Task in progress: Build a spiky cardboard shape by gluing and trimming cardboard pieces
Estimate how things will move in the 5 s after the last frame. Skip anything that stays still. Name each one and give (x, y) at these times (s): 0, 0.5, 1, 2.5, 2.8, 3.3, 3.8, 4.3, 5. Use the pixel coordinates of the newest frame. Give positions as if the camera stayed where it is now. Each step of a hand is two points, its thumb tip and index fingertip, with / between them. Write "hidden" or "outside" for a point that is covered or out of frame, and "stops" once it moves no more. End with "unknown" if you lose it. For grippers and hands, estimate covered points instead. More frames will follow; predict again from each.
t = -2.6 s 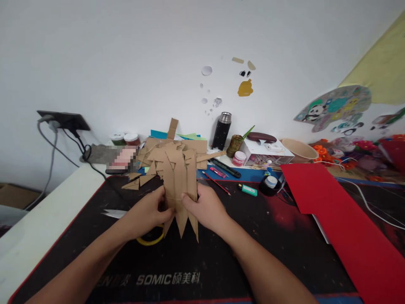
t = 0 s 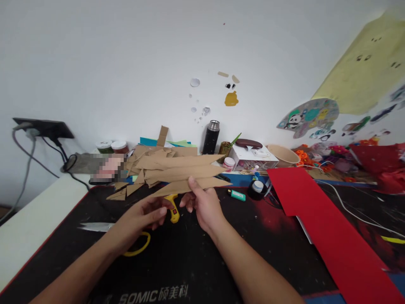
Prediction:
spiky brown cardboard piece: (182, 173) (170, 182) (151, 200) (155, 200) (155, 200) (156, 198) (155, 198) stops
left hand: (171, 207)/(172, 206) (152, 184)/(155, 190) (136, 183)/(139, 189) (161, 202)/(160, 202) (161, 201)/(162, 203) (162, 201)/(161, 202) (164, 209)/(165, 209) (160, 207)/(161, 204) (159, 207)/(160, 207)
right hand: (188, 177)/(183, 183) (151, 214)/(149, 209) (179, 182)/(171, 192) (164, 210)/(161, 209) (164, 211)/(162, 210) (163, 211)/(162, 208) (164, 212)/(161, 209) (160, 218)/(158, 213) (160, 219)/(158, 214)

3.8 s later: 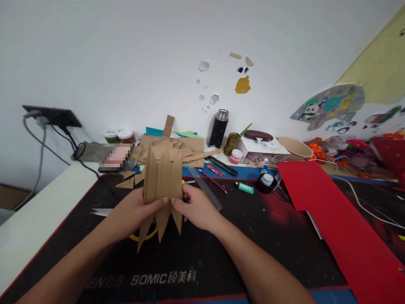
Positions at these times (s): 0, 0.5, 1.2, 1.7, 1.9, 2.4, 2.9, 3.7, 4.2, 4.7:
right hand: (171, 201)/(168, 198) (168, 207)/(166, 202) (168, 208)/(165, 203) (168, 209)/(165, 204) (167, 209)/(165, 203) (170, 207)/(167, 202) (171, 203)/(168, 201) (169, 207)/(168, 204) (170, 205)/(168, 201) (170, 201)/(172, 204)

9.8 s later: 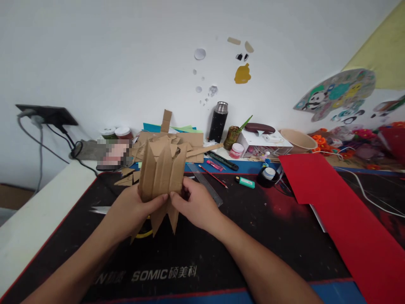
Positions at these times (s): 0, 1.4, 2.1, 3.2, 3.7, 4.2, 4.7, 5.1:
left hand: (170, 194)/(167, 191) (168, 195)/(166, 196) (168, 196)/(164, 198) (167, 196)/(167, 197) (165, 198)/(164, 200) (168, 198)/(168, 196) (167, 198)/(167, 198) (168, 199)/(170, 196)

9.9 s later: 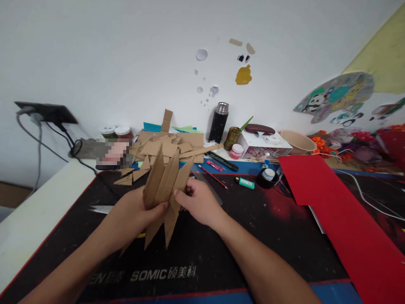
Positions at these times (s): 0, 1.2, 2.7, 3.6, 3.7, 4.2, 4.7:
spiky brown cardboard piece: (165, 193) (159, 200) stops
left hand: (167, 201)/(169, 198) (168, 194)/(170, 192) stops

